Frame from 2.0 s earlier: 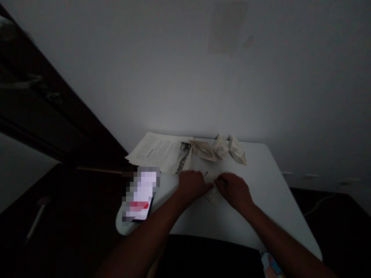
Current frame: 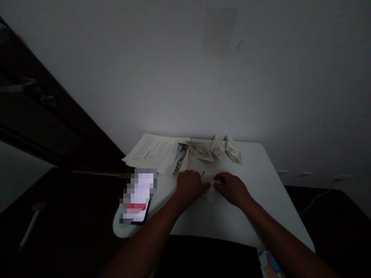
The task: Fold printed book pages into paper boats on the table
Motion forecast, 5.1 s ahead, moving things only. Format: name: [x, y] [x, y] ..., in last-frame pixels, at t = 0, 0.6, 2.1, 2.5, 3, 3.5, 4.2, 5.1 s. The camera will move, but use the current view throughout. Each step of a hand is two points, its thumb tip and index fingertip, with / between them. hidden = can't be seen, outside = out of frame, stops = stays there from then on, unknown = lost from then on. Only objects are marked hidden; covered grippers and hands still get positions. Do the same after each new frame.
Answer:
partly folded printed book page: [210, 189] [211, 189] [211, 188] [212, 187] [214, 182] [216, 183] [217, 188] [218, 190]
left hand: [209, 184]/[197, 180] [209, 184]/[197, 180] [208, 184]/[199, 178] [208, 184]/[203, 176] [213, 185]/[207, 167] [216, 185]/[211, 168] [217, 190]/[214, 174] [217, 191]/[214, 175]
right hand: [217, 184]/[215, 179] [219, 185]/[214, 179] [220, 185]/[220, 183] [219, 185]/[220, 186] [221, 182]/[224, 177] [223, 181]/[221, 181] [222, 184]/[224, 190] [226, 182]/[227, 194]

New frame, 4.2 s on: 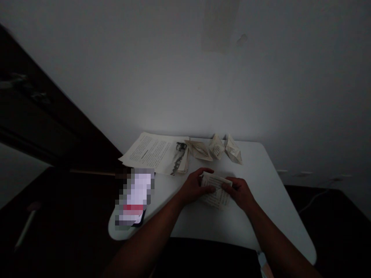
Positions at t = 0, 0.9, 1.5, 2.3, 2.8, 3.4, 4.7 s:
partly folded printed book page: [216, 189] [217, 191] [217, 192] [220, 180] [218, 177] [213, 174] [224, 182]
left hand: [216, 191]/[213, 174] [216, 192]/[213, 175] [217, 194]/[213, 188] [218, 181]/[214, 176] [217, 179]/[210, 167] [212, 174]/[205, 164] [221, 181]/[220, 190]
right hand: [221, 185]/[223, 191] [225, 182]/[226, 196] [228, 181]/[223, 189] [218, 187]/[215, 181] [218, 189]/[215, 185] [218, 189]/[223, 196] [224, 182]/[220, 178]

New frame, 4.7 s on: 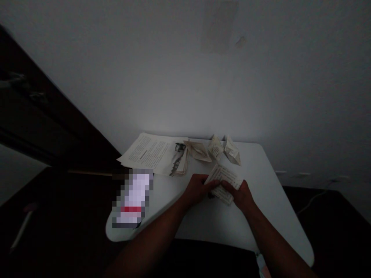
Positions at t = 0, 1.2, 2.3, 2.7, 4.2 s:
partly folded printed book page: [223, 183] [221, 189] [221, 191] [220, 190] [226, 184]
left hand: [220, 181]/[219, 190] [214, 177]/[211, 183] [215, 178]/[213, 185] [216, 179]/[216, 185] [219, 187]/[222, 192]
right hand: [222, 183]/[219, 178] [219, 189]/[215, 182] [218, 191]/[213, 184] [218, 192]/[213, 184] [225, 182]/[220, 172]

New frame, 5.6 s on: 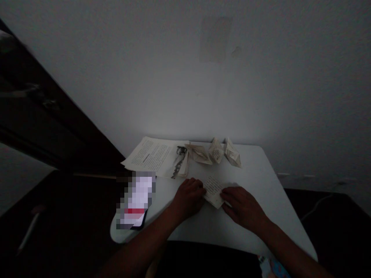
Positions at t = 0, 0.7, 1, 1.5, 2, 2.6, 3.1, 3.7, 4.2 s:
partly folded printed book page: [213, 192] [212, 187] [212, 187] [212, 187] [212, 187] [211, 186] stops
left hand: [203, 197]/[205, 194] [200, 190]/[199, 194] [201, 188]/[198, 191] [202, 188]/[198, 190] [202, 189]/[197, 191] [203, 189]/[197, 191] [209, 191]/[197, 188] stops
right hand: [225, 204]/[220, 196] [227, 194]/[226, 195] [225, 190]/[226, 194] [224, 189]/[227, 194] [224, 188]/[227, 193] [218, 187]/[226, 194] stops

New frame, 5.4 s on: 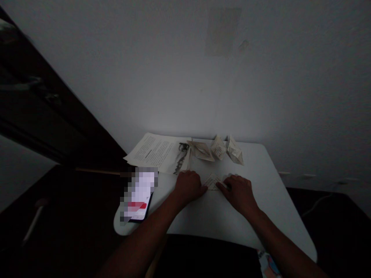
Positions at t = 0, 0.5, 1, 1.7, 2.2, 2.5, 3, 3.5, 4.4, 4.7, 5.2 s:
partly folded printed book page: [211, 183] [210, 183] [210, 183] [216, 183] [215, 184] [214, 185] [215, 184] [217, 184] [217, 184] [218, 184] [207, 174]
left hand: [207, 187]/[197, 186] [199, 186]/[196, 187] [195, 185]/[196, 185] [216, 189]/[215, 186] [211, 196]/[214, 183] [211, 198]/[215, 183] [213, 198]/[217, 184] [215, 193]/[216, 186] [214, 191]/[215, 185] [214, 190]/[215, 186] [210, 185]/[201, 162]
right hand: [219, 184]/[225, 188] [219, 184]/[225, 188] [219, 184]/[225, 188] [220, 183]/[225, 188] [219, 188]/[225, 189] [218, 187]/[225, 189] [220, 187]/[225, 189] [222, 187]/[226, 188] [226, 187]/[228, 190] [226, 189]/[228, 188] [221, 185]/[221, 184]

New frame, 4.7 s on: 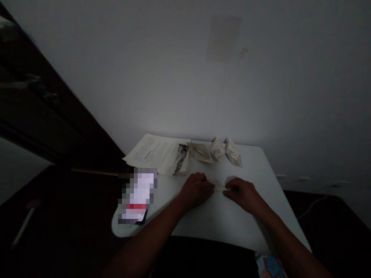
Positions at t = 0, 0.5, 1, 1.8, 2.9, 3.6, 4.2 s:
partly folded printed book page: [217, 185] [206, 176] [210, 179] [210, 181] [209, 185] stops
left hand: [213, 192]/[214, 187] [209, 187]/[200, 163] [214, 191]/[208, 170] [214, 190]/[210, 174] [214, 186]/[213, 186] [213, 187]/[213, 186] [206, 173]/[209, 185]
right hand: [225, 191]/[227, 189] [220, 186]/[220, 185] [217, 186]/[218, 187] [219, 183]/[220, 187] [223, 181]/[219, 193] [223, 180]/[221, 194] [223, 180]/[223, 192]

